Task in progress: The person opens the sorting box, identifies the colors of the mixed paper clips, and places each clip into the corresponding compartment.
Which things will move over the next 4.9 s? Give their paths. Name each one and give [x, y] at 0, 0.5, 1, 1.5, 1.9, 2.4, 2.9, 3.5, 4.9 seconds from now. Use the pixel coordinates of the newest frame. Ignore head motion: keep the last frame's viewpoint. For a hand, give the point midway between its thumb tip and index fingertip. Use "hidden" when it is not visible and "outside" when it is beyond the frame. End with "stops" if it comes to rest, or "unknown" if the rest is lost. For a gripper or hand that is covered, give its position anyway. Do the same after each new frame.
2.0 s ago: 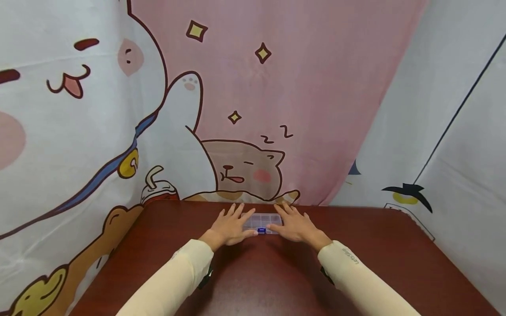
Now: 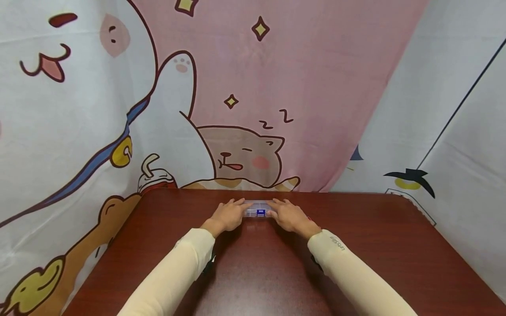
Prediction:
right hand: [272, 208] [272, 209] [271, 210] [270, 212] [270, 212] [270, 215] [267, 221] [271, 211] [270, 213]

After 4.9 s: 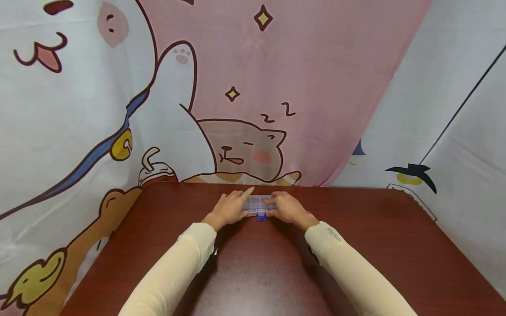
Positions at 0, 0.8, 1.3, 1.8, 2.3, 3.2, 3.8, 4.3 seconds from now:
right hand: [271, 208] [271, 206] [271, 197] [273, 183] [283, 172] [310, 193] [331, 215] [327, 219]

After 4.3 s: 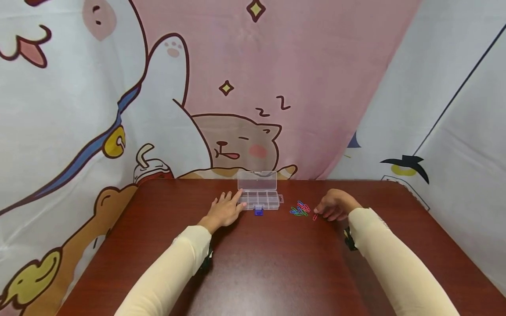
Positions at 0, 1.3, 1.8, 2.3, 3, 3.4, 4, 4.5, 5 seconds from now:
red paper clip: [315, 217] [304, 199] [282, 191] [276, 192] [271, 192] stops
right hand: [324, 212] [309, 196] [288, 189] [282, 190] [279, 190] [294, 189] [317, 199] [314, 205] [312, 207]

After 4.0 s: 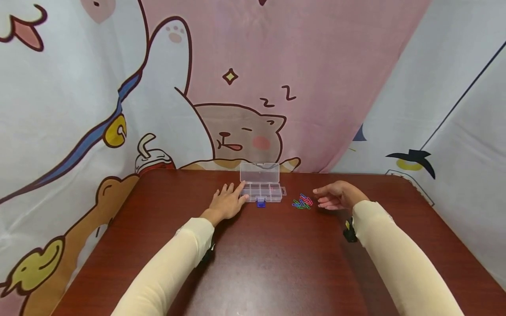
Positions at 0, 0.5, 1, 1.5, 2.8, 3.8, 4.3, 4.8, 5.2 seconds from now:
red paper clip: hidden [310, 202] [308, 201] [308, 200] [274, 188] [276, 187] [274, 190] [274, 190] hidden
right hand: [320, 194] [318, 199] [315, 201] [316, 201] [280, 186] [285, 185] [306, 190] [315, 200] [312, 203]

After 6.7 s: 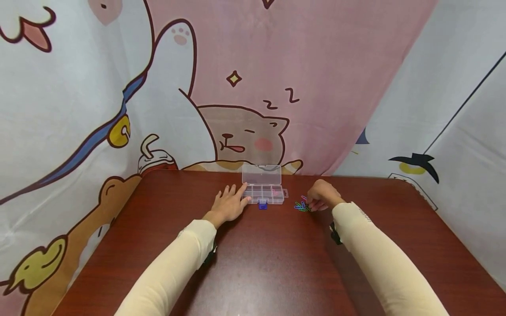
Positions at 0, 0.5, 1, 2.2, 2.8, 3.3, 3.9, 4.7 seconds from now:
small bunch of red paper clips: [306, 200] [298, 192] [300, 195] [283, 188] [279, 190] stops
right hand: [315, 203] [307, 197] [308, 200] [287, 187] [286, 187] [284, 186] [286, 186] [305, 189]

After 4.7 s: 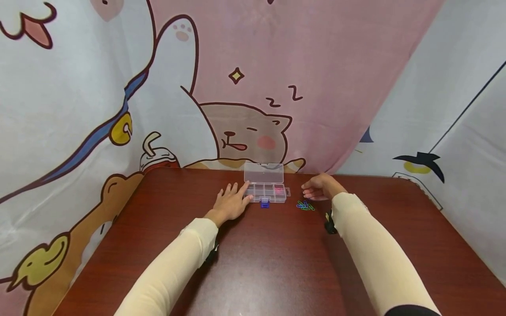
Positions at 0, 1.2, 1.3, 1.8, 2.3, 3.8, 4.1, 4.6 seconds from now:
red paper clip: hidden [307, 197] [306, 197] [307, 197] [298, 189] hidden hidden hidden
right hand: [308, 188] [315, 198] [315, 198] [314, 199] [304, 191] [300, 194] [305, 195] [313, 199]

